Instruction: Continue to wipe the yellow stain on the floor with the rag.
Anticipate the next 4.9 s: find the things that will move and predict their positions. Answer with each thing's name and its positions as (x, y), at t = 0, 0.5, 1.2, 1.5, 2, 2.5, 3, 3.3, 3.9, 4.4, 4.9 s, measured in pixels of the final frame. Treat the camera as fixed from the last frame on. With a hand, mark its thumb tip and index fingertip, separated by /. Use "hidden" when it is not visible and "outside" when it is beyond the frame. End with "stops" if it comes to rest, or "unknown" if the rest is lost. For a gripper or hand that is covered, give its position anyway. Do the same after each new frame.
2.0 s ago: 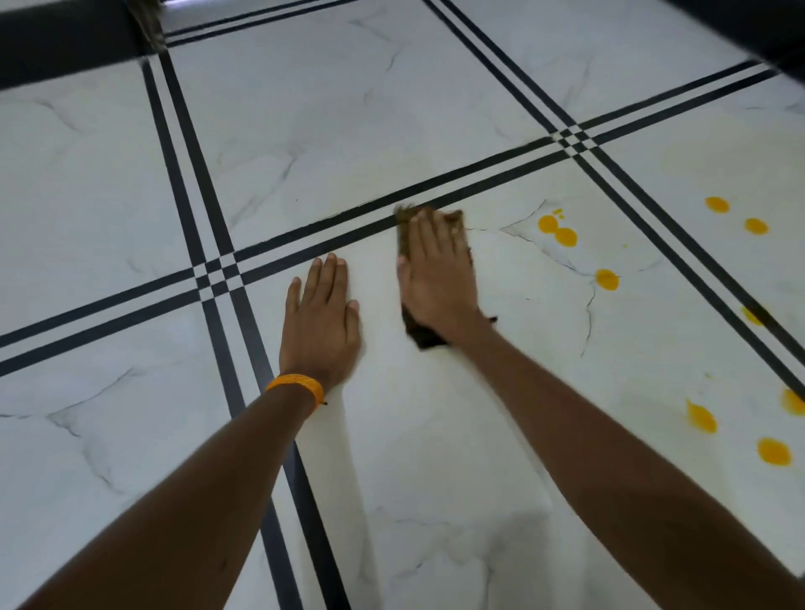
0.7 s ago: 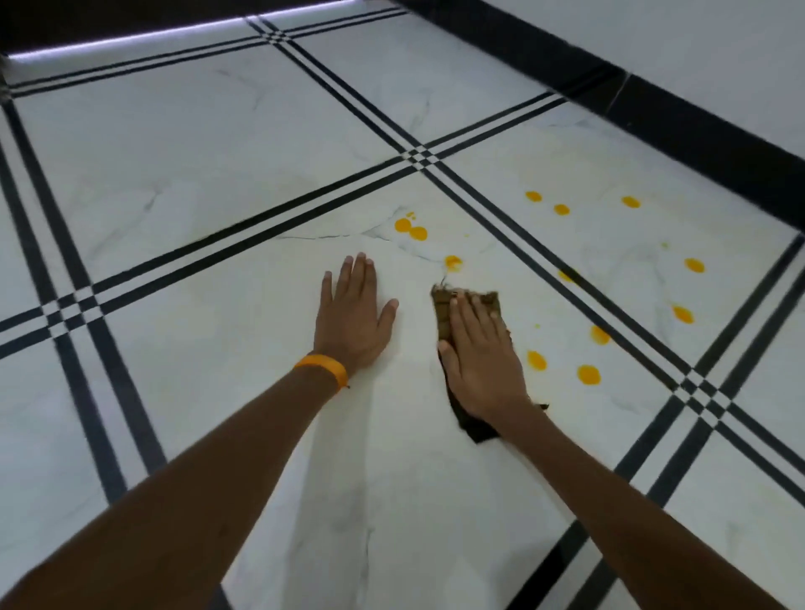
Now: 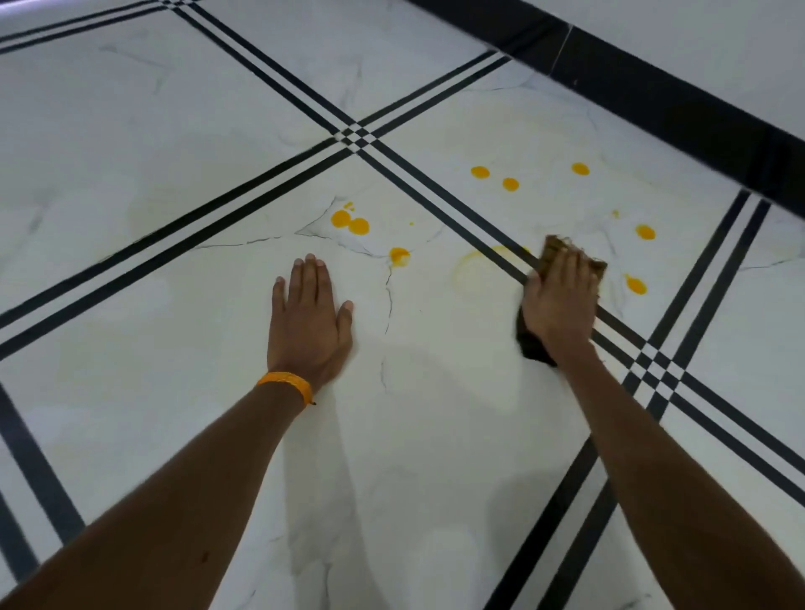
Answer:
brown and dark green plaid rag: (556, 299) (525, 284) (502, 343) (433, 298) (427, 233) (350, 192) (343, 245) (398, 222) (375, 301) (540, 337) (616, 315)
left hand: (345, 303)/(317, 266) (339, 300)/(318, 265) (335, 298)/(317, 263) (333, 300)/(316, 263) (284, 248)/(263, 216) (283, 245)/(260, 212) (282, 244)/(260, 211) (281, 246)/(261, 214) (281, 248)/(262, 215) (312, 262)/(301, 231) (472, 256)/(462, 224)
right hand: (541, 271)/(569, 258) (503, 259)/(529, 244) (471, 319)/(483, 281) (406, 278)/(419, 247) (400, 208)/(419, 186) (322, 166)/(342, 144) (315, 221)/(325, 193) (369, 197)/(389, 179) (343, 289)/(346, 249) (520, 309)/(533, 278) (597, 287)/(617, 266)

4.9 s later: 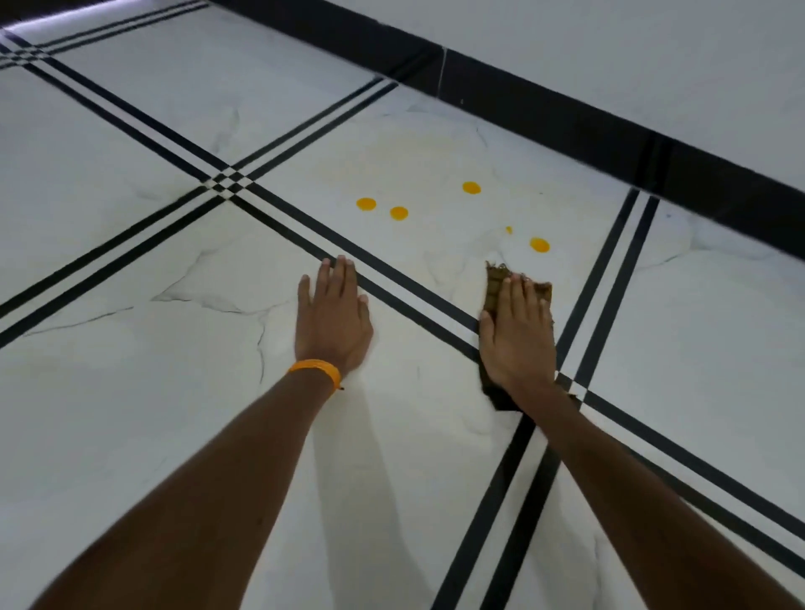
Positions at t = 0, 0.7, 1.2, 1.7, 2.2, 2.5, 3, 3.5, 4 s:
brown and dark green plaid rag: (516, 338) (561, 266) (512, 256) (464, 223) (432, 218) (428, 213) (421, 232) (394, 243) (355, 235)
left hand: (357, 297)/(345, 264) (361, 295)/(347, 262) (355, 273)/(331, 245) (357, 271)/(334, 240) (348, 263)/(324, 235) (348, 265)/(325, 238) (347, 263)/(325, 236) (270, 226)/(250, 197) (268, 224)/(250, 196)
right hand: (490, 312)/(512, 285) (546, 240)/(571, 224) (491, 230)/(513, 214) (443, 204)/(459, 183) (409, 199)/(421, 177) (407, 190)/(424, 169) (400, 212)/(413, 188) (369, 230)/(372, 203) (331, 229)/(330, 201)

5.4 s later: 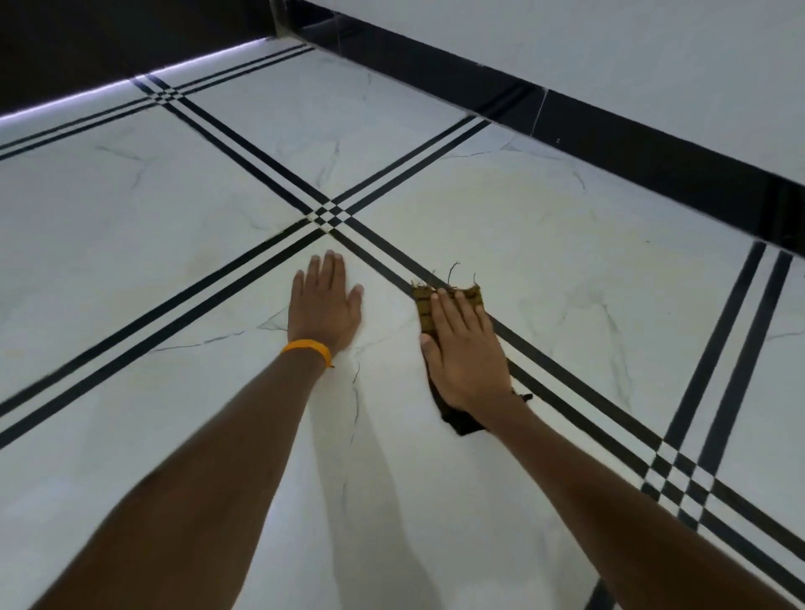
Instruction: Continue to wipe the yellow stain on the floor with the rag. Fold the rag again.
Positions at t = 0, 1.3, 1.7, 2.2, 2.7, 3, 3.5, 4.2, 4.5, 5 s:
brown and dark green plaid rag: (458, 357) (455, 426) (428, 393) (446, 359) (401, 383) (511, 410) (461, 411) (462, 447) (594, 391) (631, 398)
left hand: (353, 287)/(332, 259) (324, 415)/(321, 378) (423, 360)/(416, 380) (432, 304)/(449, 298) (393, 306)/(384, 310) (415, 353)/(399, 255) (467, 327)/(438, 289) (515, 334)/(454, 359) (442, 396)/(397, 440) (613, 432)/(583, 374)
right hand: (427, 332)/(439, 297) (465, 411)/(469, 399) (443, 387)/(450, 371) (470, 299)/(443, 303) (465, 322)/(458, 313) (471, 307)/(476, 311) (539, 263)/(552, 277) (517, 307)/(580, 350) (628, 127)/(659, 228) (595, 54)/(666, 166)

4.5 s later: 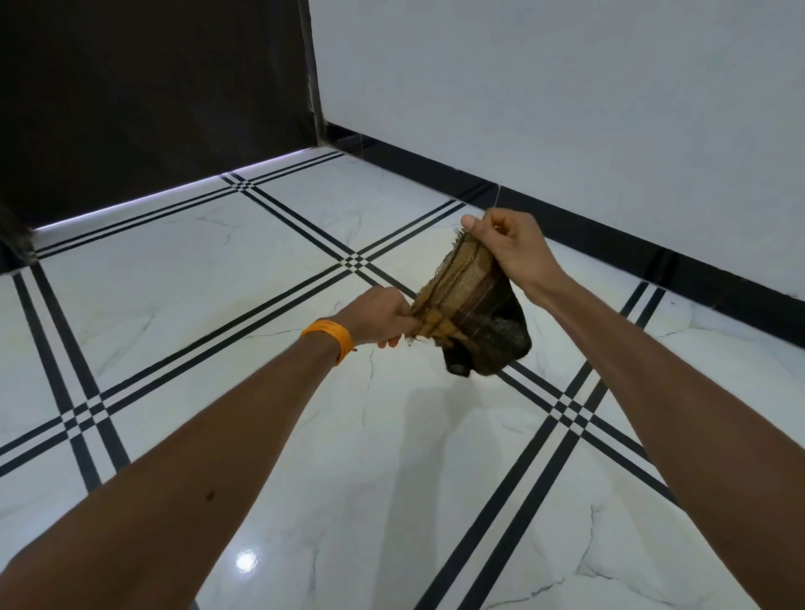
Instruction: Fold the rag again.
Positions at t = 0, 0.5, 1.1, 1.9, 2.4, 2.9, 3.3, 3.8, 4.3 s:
brown and dark green plaid rag: (470, 308) (480, 306) (480, 310) (482, 220) (458, 276) (467, 266) (462, 302) (454, 295) (462, 264)
left hand: (416, 324)/(396, 340) (481, 327)/(478, 316) (452, 248)/(472, 267) (446, 233)/(463, 226) (396, 233)/(413, 223) (396, 224)/(416, 239) (394, 242)/(423, 271) (420, 286)/(422, 261) (411, 233)/(422, 217)
right hand: (462, 217)/(479, 246) (442, 203)/(467, 227) (488, 282)/(463, 318) (512, 244)/(509, 217) (514, 251)/(512, 235) (522, 243)/(503, 259) (520, 245)/(479, 285) (492, 303)/(484, 282) (519, 235)/(522, 227)

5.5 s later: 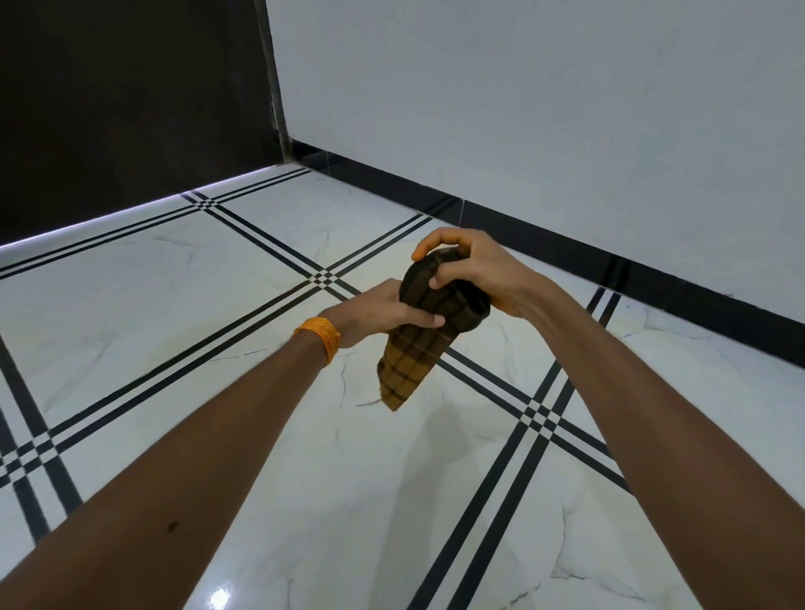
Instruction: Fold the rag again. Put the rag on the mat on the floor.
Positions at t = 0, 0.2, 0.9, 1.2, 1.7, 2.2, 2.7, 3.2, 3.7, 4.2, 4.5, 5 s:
brown and dark green plaid rag: (426, 325) (425, 315) (420, 316) (410, 310) (450, 210) hidden hidden hidden hidden hidden hidden hidden
left hand: (442, 321)/(440, 304) (442, 303)/(434, 298) (434, 298)/(431, 286) (403, 288)/(404, 279) (415, 168)/(423, 184) unknown
right hand: (432, 283)/(418, 261) (435, 271)/(424, 241) (424, 286)/(411, 305) (407, 290)/(400, 294) (453, 187)/(448, 161) unknown

